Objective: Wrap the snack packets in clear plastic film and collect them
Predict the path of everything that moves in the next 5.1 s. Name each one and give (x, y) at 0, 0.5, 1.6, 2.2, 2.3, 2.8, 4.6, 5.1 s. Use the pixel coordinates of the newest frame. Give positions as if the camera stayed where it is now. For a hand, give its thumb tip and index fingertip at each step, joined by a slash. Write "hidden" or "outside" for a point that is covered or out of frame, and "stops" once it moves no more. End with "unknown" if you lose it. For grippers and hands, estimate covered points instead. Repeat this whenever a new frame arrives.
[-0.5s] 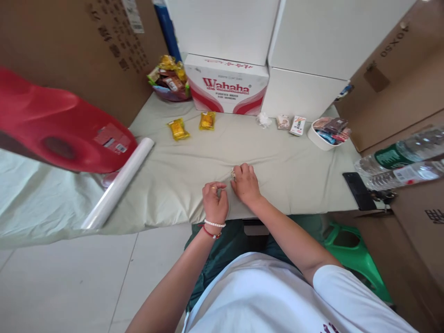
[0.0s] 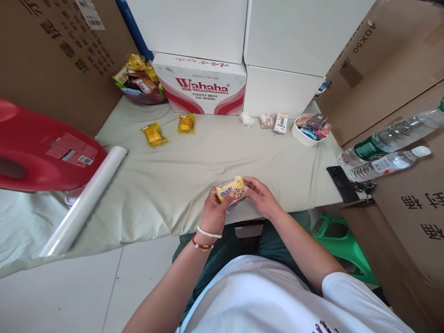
yellow and white snack packet in clear film: (230, 191) (279, 186) (247, 118) (252, 119) stops
crumpled piece of clear plastic film: (246, 119) (246, 119) (171, 215) (221, 202) (222, 203) (245, 202) hidden (204, 198)
white bowl of snack packets: (310, 130) (310, 130) (310, 130) (310, 130) (310, 130) (310, 130) (318, 106) (315, 106)
left hand: (235, 191)/(228, 188) (232, 150)/(234, 148) (162, 217)/(162, 222) (210, 203)/(207, 208) (209, 203)/(206, 209) (239, 207)/(230, 199) unknown
right hand: (243, 189)/(240, 181) (286, 182)/(285, 175) (246, 107)/(247, 113) (236, 198)/(237, 197) (243, 199)/(243, 198) (266, 200)/(266, 199) (307, 115)/(307, 111) (285, 152)/(285, 150)

